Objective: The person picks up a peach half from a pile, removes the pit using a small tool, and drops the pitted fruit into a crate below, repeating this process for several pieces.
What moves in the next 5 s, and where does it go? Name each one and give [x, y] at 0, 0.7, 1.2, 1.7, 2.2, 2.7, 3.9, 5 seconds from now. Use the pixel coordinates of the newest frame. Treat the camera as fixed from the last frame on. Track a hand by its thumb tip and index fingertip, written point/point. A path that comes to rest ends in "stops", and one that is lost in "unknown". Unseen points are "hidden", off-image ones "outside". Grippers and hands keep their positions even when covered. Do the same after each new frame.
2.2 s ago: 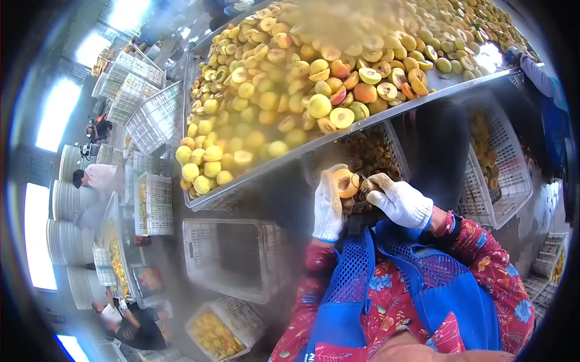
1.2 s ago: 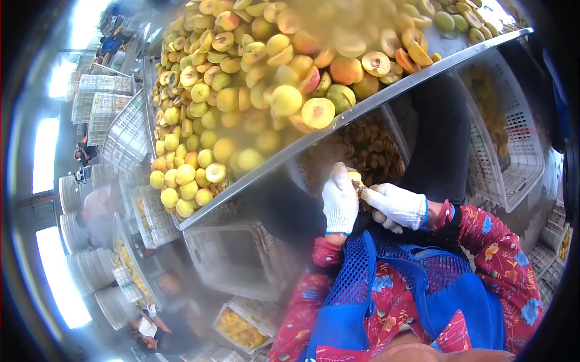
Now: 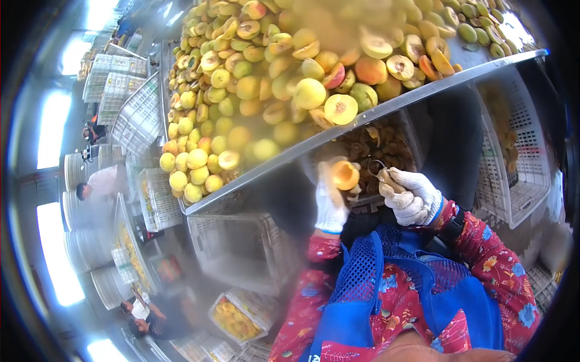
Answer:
small metal loop pitting tool: [384, 176] [382, 178] [389, 179] [391, 186] [388, 177] [360, 185] [369, 176] [365, 195]
yellow peach half: [265, 149] [265, 149] [265, 149] [258, 150] [252, 150] [342, 174] hidden hidden
yellow peach half: [285, 133] [285, 133] [285, 133] [285, 133] [285, 133] [285, 133] hidden [357, 183]
left hand: [320, 161]/[342, 160] [268, 233]/[266, 229] [263, 210]/[257, 209] [273, 151]/[256, 145] [240, 155]/[250, 144] [311, 162]/[337, 154] [292, 135]/[270, 135] [348, 175]/[352, 173]
right hand: [393, 167]/[394, 188] [391, 175]/[392, 195] [395, 177]/[394, 197] [398, 184]/[395, 203] [398, 180]/[396, 200] [366, 197]/[370, 186] [377, 181]/[381, 196] [367, 203]/[372, 215]

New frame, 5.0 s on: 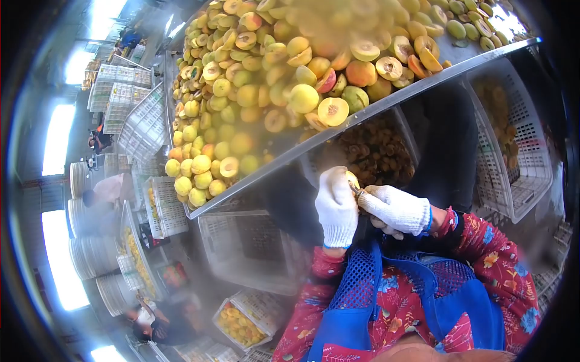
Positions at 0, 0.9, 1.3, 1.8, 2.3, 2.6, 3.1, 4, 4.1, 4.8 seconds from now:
small metal loop pitting tool: [358, 193] [374, 179] [363, 182] [347, 183] [357, 195] [363, 196] [374, 197] [368, 193] [365, 193] [358, 183]
yellow peach half: [351, 181] [280, 214] hidden hidden hidden hidden hidden hidden hidden hidden
yellow peach half: [275, 120] [275, 120] [289, 138] [313, 169] [346, 185] [353, 184] [364, 185] [361, 182] [357, 181] [326, 188]
left hand: [340, 173]/[345, 172] [270, 205]/[269, 202] [270, 125]/[251, 123] [298, 158]/[313, 152] [336, 176]/[338, 173] [342, 175]/[346, 179] [350, 173]/[361, 173] [344, 168]/[364, 173] [338, 168]/[358, 171] [307, 178]/[328, 177]
right hand: [360, 200]/[366, 212] [380, 173]/[376, 193] [372, 182]/[363, 194] [352, 197]/[356, 190] [356, 205]/[365, 216] [361, 202]/[366, 221] [377, 189]/[386, 207] [375, 186]/[384, 203] [371, 185]/[380, 202] [367, 170]/[364, 188]

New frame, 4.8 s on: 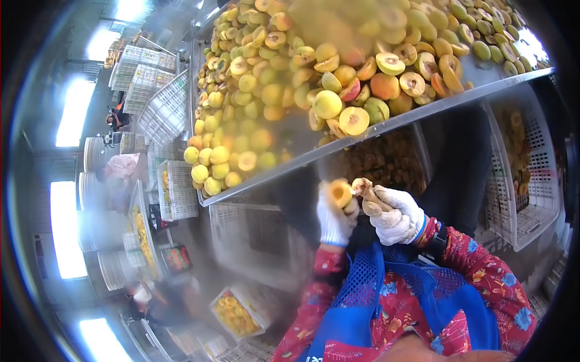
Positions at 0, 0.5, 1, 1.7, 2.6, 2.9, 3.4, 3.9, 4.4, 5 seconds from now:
small metal loop pitting tool: [369, 193] [376, 177] [387, 143] [365, 202] [383, 209] [376, 207] [378, 189] [389, 146] [370, 200] [370, 166]
yellow peach half: [317, 120] [318, 137] [319, 157] [358, 191] [378, 194] [363, 194] hidden hidden hidden hidden
yellow peach half: [353, 120] [353, 120] [353, 120] [353, 120] [353, 120] [353, 120] [353, 120] [330, 158] [362, 192] [298, 188]
left hand: [322, 181]/[341, 183] [313, 127]/[296, 111] [296, 142]/[314, 139] [342, 190]/[354, 174] [366, 185]/[379, 181] [338, 176]/[361, 177] [334, 139]/[318, 141] [327, 148]/[333, 141] [342, 178]/[365, 177] [295, 179]/[286, 181]
right hand: [379, 182]/[374, 198] [377, 173]/[376, 186] [391, 148]/[386, 159] [363, 211]/[365, 218] [388, 202]/[390, 221] [387, 198]/[388, 218] [380, 186]/[374, 197] [389, 148]/[393, 166] [368, 209]/[377, 208] [382, 161]/[380, 190]

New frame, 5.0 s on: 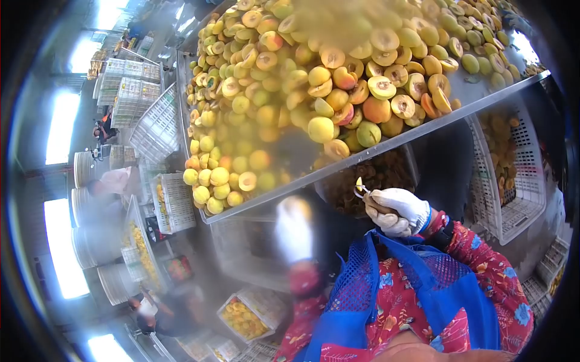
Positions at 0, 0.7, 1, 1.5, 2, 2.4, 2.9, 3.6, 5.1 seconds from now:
small metal loop pitting tool: [365, 195] [371, 173] [365, 184] [383, 191] [391, 195] [371, 185] [372, 176] [383, 191] [376, 185]
orange-yellow peach half: [336, 149] [322, 152] [350, 179] [376, 180] [369, 175] hidden hidden hidden hidden
round yellow peach half: [320, 129] [320, 129] [320, 129] [320, 129] [320, 129] [320, 129] [337, 167] [373, 175] hidden
yellow peach half: hidden hidden hidden hidden hidden [310, 134] [310, 134] [310, 134] [372, 177]
left hand: [298, 203]/[288, 203] [320, 150]/[318, 143] [325, 164]/[347, 165] [367, 176]/[372, 171] [350, 169]/[371, 166] [276, 188]/[256, 193] [316, 153]/[333, 146] [357, 166]/[372, 164] [359, 163]/[366, 165]
right hand: [376, 189]/[374, 215] [374, 185]/[378, 188] [368, 197]/[372, 193] [387, 191]/[391, 217] [394, 183]/[404, 205] [375, 191]/[383, 203] [379, 189]/[379, 188] [389, 182]/[394, 201] [375, 200]/[378, 192]

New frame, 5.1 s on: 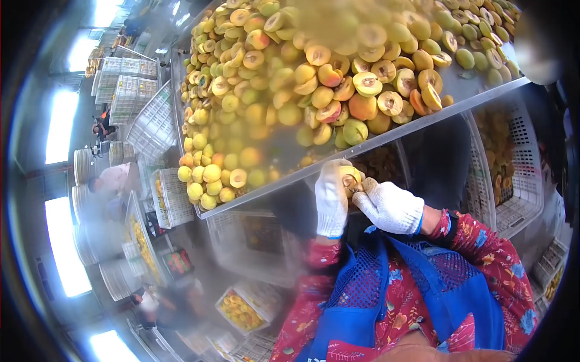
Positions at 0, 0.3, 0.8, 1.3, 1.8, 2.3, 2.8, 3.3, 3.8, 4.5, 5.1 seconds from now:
small metal loop pitting tool: [356, 186] [361, 192] [369, 175] [365, 175] [356, 187] [367, 197] [366, 187] [368, 179] [359, 181] [364, 189] [370, 180]
yellow peach half: [350, 178] [354, 177] [179, 238] hidden hidden hidden hidden hidden hidden hidden hidden
yellow peach half: [305, 136] [305, 136] [305, 136] [301, 140] [346, 182] [363, 183] hidden hidden hidden hidden hidden
yellow peach half: [322, 134] [322, 134] [322, 134] [322, 134] [322, 134] [322, 134] [322, 134] [325, 135] [349, 172] [357, 181] [351, 180]
left hand: [338, 164]/[347, 164] [334, 167]/[354, 165] [261, 216]/[249, 222] [309, 147]/[302, 135] [322, 163]/[348, 165] [344, 170]/[362, 170] [266, 212]/[256, 215] [323, 130]/[315, 129] [327, 159]/[344, 155] [342, 170]/[351, 168] [332, 171]/[345, 166]
right hand: [354, 201]/[360, 192] [368, 183]/[372, 205] [377, 169]/[376, 189] [369, 181]/[376, 196] [358, 200]/[365, 194] [371, 189]/[373, 214] [372, 181]/[374, 201] [376, 180]/[376, 202] [364, 195]/[365, 193] [366, 199]/[371, 199] [371, 188]/[375, 198]

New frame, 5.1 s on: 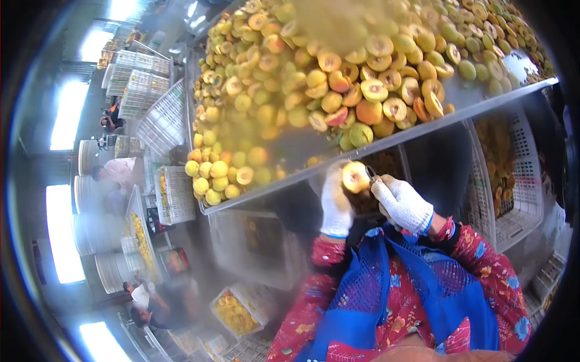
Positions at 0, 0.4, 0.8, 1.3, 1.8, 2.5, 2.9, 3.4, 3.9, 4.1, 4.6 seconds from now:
small metal loop pitting tool: [373, 177] [366, 193] [368, 194] [378, 201] [372, 189] [371, 187] [362, 183] [352, 178] [352, 189] [354, 192] [358, 189]
yellow peach half: [355, 177] [358, 186] [366, 180] [377, 185] [331, 204] hidden hidden hidden hidden hidden hidden
yellow peach half: [318, 121] [318, 121] [318, 121] [318, 121] hidden hidden [310, 139] [339, 172] [342, 181] [348, 183] [355, 183]
left hand: [338, 168]/[350, 165] [334, 166]/[352, 167] [349, 168]/[362, 164] [361, 173]/[375, 174] [317, 190]/[314, 181] [320, 126]/[306, 112] [309, 136]/[305, 127] [316, 160]/[339, 158] [329, 174]/[340, 171] [337, 176]/[344, 174] [341, 172]/[354, 175]
right hand: [374, 185]/[377, 196] [365, 205]/[372, 202] [368, 199]/[373, 219] [384, 191]/[386, 208] [375, 181]/[370, 200] [370, 199]/[370, 175] [369, 183]/[363, 183] [354, 189]/[365, 185] [351, 200]/[361, 197] [355, 198]/[359, 214] [356, 198]/[366, 203]

